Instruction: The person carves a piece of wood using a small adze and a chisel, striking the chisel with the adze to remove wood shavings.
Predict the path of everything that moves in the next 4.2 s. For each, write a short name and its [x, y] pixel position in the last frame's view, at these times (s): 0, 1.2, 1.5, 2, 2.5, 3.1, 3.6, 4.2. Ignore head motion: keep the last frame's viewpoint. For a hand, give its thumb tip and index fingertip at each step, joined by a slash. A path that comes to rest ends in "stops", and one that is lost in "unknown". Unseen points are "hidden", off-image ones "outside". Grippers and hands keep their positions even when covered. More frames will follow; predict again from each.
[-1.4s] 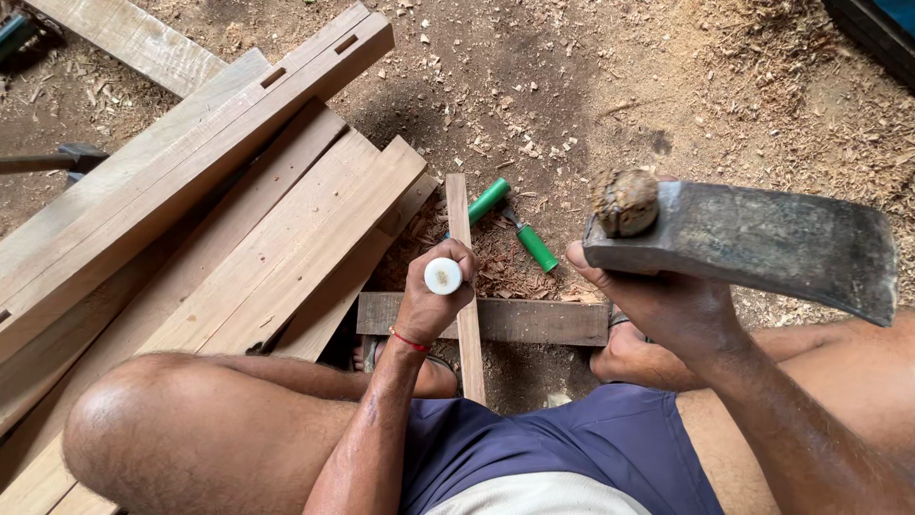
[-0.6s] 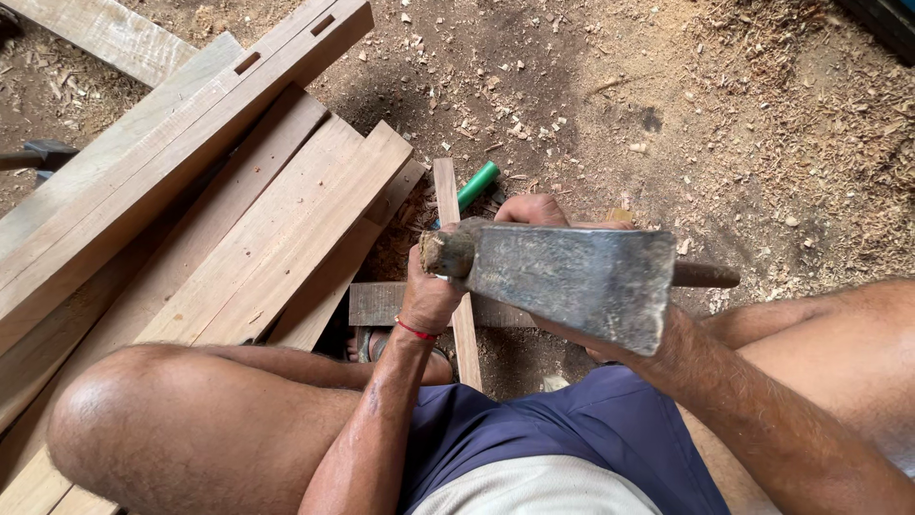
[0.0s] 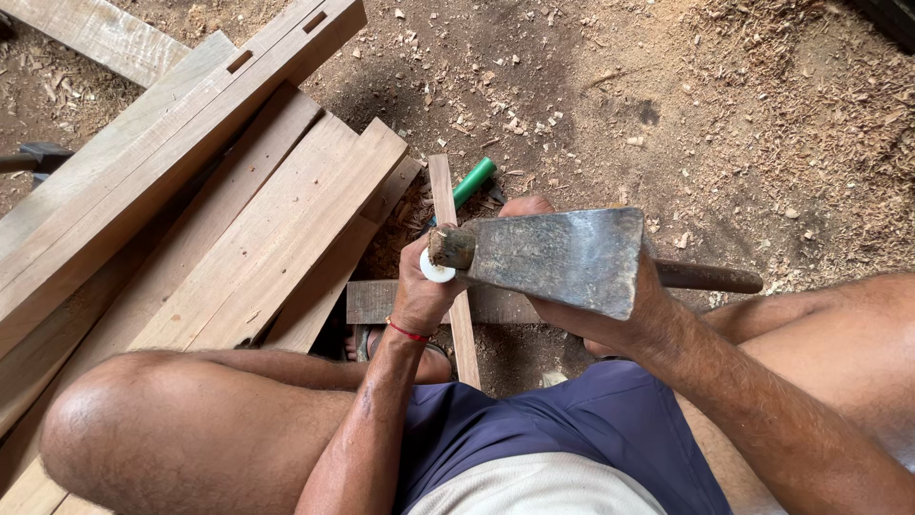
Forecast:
steel adze with wooden handle: [555, 260] [544, 263] [537, 265] [483, 268] [495, 268] [486, 277] [504, 274] [609, 278]
white-handled wide chisel: [436, 267] [421, 258] [423, 262] hidden hidden hidden hidden [387, 235]
left hand: [490, 274]/[473, 251] [468, 275]/[457, 256] [469, 266]/[464, 255] [480, 254]/[472, 249] [476, 250]/[473, 236] [478, 254]/[476, 252] [479, 245]/[477, 239] [433, 245]/[412, 231]
right hand: [522, 288]/[516, 256] [533, 292]/[519, 270] [528, 296]/[520, 277] [484, 257]/[493, 239] [476, 253]/[496, 235] [483, 252]/[505, 247] [484, 263]/[502, 248] [566, 303]/[558, 254]

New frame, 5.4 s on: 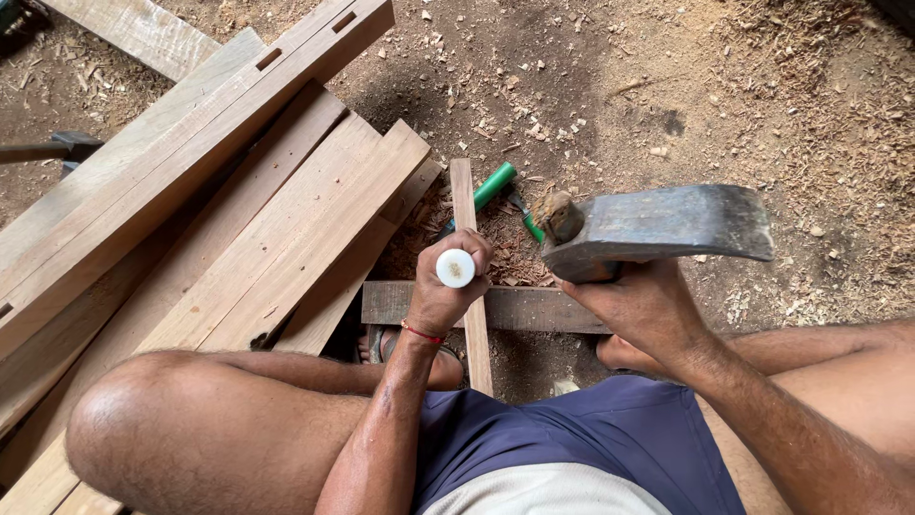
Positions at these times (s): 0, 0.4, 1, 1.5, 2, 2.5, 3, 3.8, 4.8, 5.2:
steel adze with wooden handle: [650, 229] [627, 243] [624, 239] [613, 250] [604, 247] [583, 262] [580, 260] [514, 277] [503, 267] [517, 269]
white-handled wide chisel: [455, 267] [457, 271] [441, 269] [446, 270] [448, 272] [451, 278] [450, 280] [445, 285] hidden hidden
left hand: [486, 285]/[476, 271] [489, 285]/[480, 274] [477, 282]/[465, 273] [480, 281]/[469, 276] [483, 281]/[471, 274] [496, 287]/[486, 260] [495, 287]/[485, 264] [494, 265]/[492, 262] [499, 256]/[494, 239] [506, 262]/[501, 248]
right hand: [569, 290]/[583, 276] [558, 299]/[569, 277] [552, 292]/[560, 269] [548, 296]/[560, 290] [540, 296]/[553, 289] [533, 297]/[532, 269] [536, 293]/[534, 268] [508, 253]/[510, 235] [515, 253]/[517, 232] [519, 268]/[531, 259]

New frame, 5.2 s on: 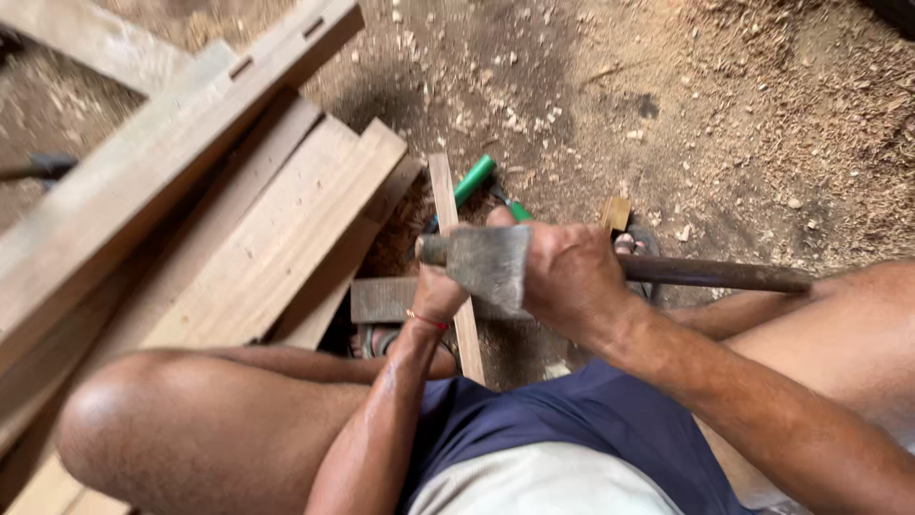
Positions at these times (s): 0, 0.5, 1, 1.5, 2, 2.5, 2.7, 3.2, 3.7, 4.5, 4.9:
steel adze with wooden handle: [492, 262] [587, 265] [597, 238] [660, 188] [634, 200] [519, 273] [535, 272] [498, 253] [524, 214] [648, 169] [642, 176]
white-handled wide chisel: hidden hidden [445, 241] [399, 260] [431, 266] [453, 251] [447, 273] [460, 260] [471, 249] [347, 137] [286, 223]
left hand: [487, 257]/[482, 243] [497, 260]/[463, 221] [472, 249]/[470, 235] [443, 261]/[428, 250] [463, 272]/[459, 264] [494, 261]/[483, 246] [478, 257]/[473, 254] [491, 244]/[480, 238] [494, 248]/[494, 229] [354, 163]/[348, 129] [314, 209]/[307, 180]
right hand: [494, 261]/[505, 251] [514, 263]/[517, 258] [537, 250]/[544, 223] [554, 244]/[574, 220] [543, 264]/[552, 224] [503, 288]/[504, 262] [498, 271]/[510, 250] [501, 257]/[496, 230] [527, 236]/[537, 226] [595, 147]/[602, 149] [594, 164]/[599, 156]

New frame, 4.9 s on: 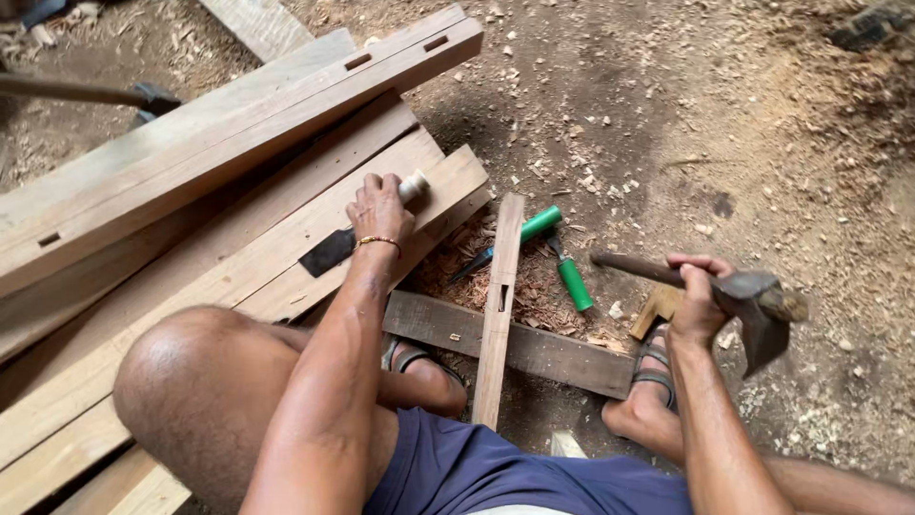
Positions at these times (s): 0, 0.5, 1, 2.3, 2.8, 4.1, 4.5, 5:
steel adze with wooden handle: [738, 298] [730, 304] [727, 318] [743, 312] [720, 307] [700, 400] [625, 403] [580, 382]
green-handled narrow chisel: [525, 233] [525, 233] [525, 233] [560, 262] [492, 260] [515, 322] [521, 308] [535, 302]
left hand: [392, 215]/[395, 186] [459, 192]/[473, 159] [564, 296]/[575, 266] [579, 293]/[583, 259] [536, 270]/[514, 264] [549, 347]/[543, 322] [553, 341]/[555, 321] [554, 347]/[552, 332]
right hand: [689, 268]/[697, 262] [684, 271]/[695, 264] [685, 281]/[692, 275] [694, 276]/[706, 271] [674, 274]/[684, 268] [610, 330]/[624, 311] [599, 334]/[600, 340] [580, 349]/[593, 340]

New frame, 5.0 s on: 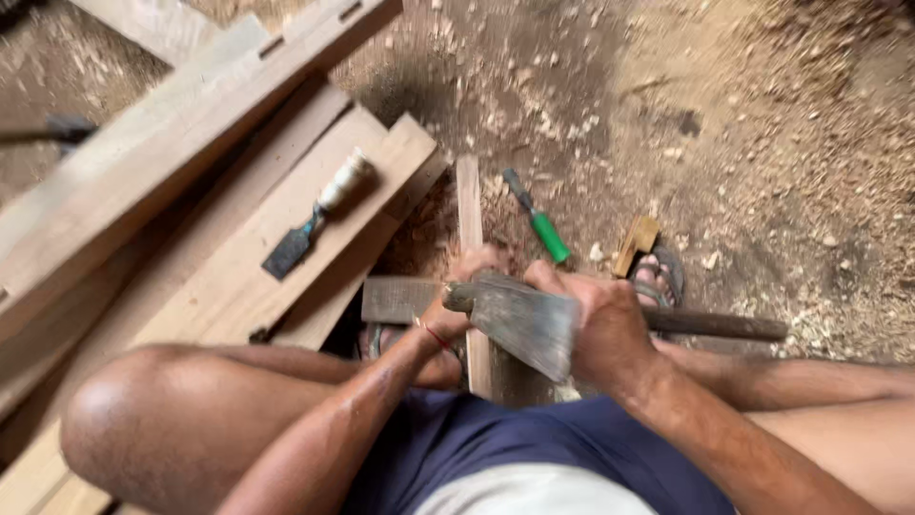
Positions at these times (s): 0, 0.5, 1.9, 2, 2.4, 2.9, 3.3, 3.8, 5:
steel adze with wooden handle: [526, 320] [631, 367] [624, 309] [632, 297] [578, 262] [601, 288] [524, 271] [629, 321] [604, 320]
green-handled narrow chisel: [476, 252] [489, 243] [457, 235] [477, 252] [480, 277] [475, 246] [469, 217] [461, 172] [445, 223]
left hand: [513, 294]/[508, 279] [529, 254]/[507, 239] [502, 251]/[482, 243] [513, 270]/[510, 244] [512, 293]/[525, 264] [505, 288]/[525, 250] [469, 278]/[512, 244] [478, 206]/[478, 147] [478, 245]/[475, 230]
right hand: [522, 288]/[533, 276] [524, 350]/[551, 339] [521, 305]/[546, 311] [533, 295]/[555, 290] [536, 290]/[555, 275] [543, 269]/[556, 262] [547, 272]/[548, 282] [535, 314]/[557, 303] [514, 334]/[529, 323]

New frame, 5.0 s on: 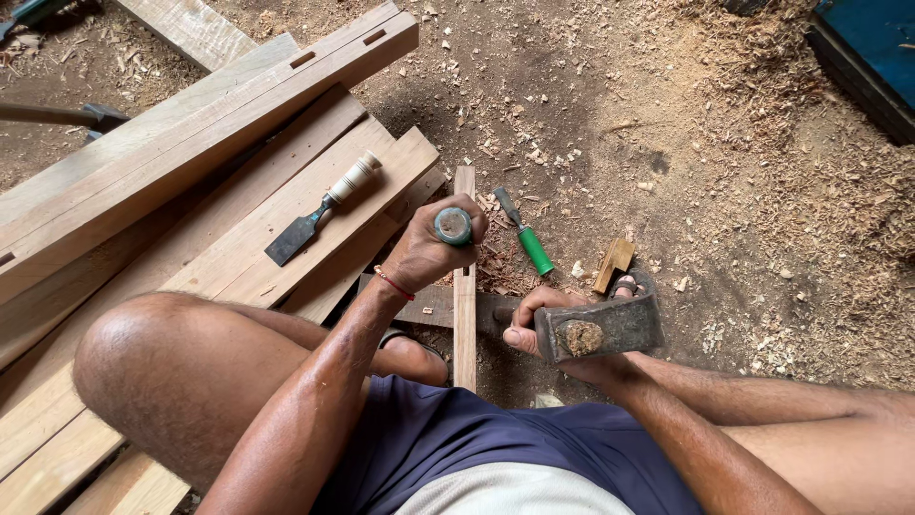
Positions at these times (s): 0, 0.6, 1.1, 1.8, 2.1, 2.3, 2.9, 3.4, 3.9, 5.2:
steel adze with wooden handle: [595, 329] [578, 259] [602, 274] [574, 288] [530, 293] [654, 306] [666, 249] [636, 252] [613, 263] [552, 288]
green-handled narrow chisel: [453, 227] [500, 264] [500, 245] [483, 243] [476, 243] [446, 203] [407, 245] [426, 262] [434, 264] hidden
left hand: [481, 253]/[480, 238] [516, 276]/[537, 262] [521, 283]/[541, 241] [507, 275]/[522, 249] [494, 269]/[501, 243] [479, 227]/[471, 199] [439, 265]/[427, 242] [454, 281]/[450, 263] [466, 282]/[457, 265] [490, 277]/[483, 250]
right hand: [510, 338]/[524, 330] [556, 280]/[571, 269] [558, 279]/[565, 261] [536, 284]/[536, 259] [524, 284]/[541, 266] [555, 303]/[562, 267] [550, 276]/[578, 273] [549, 287]/[553, 262] [529, 295]/[527, 280] [525, 303]/[529, 285]

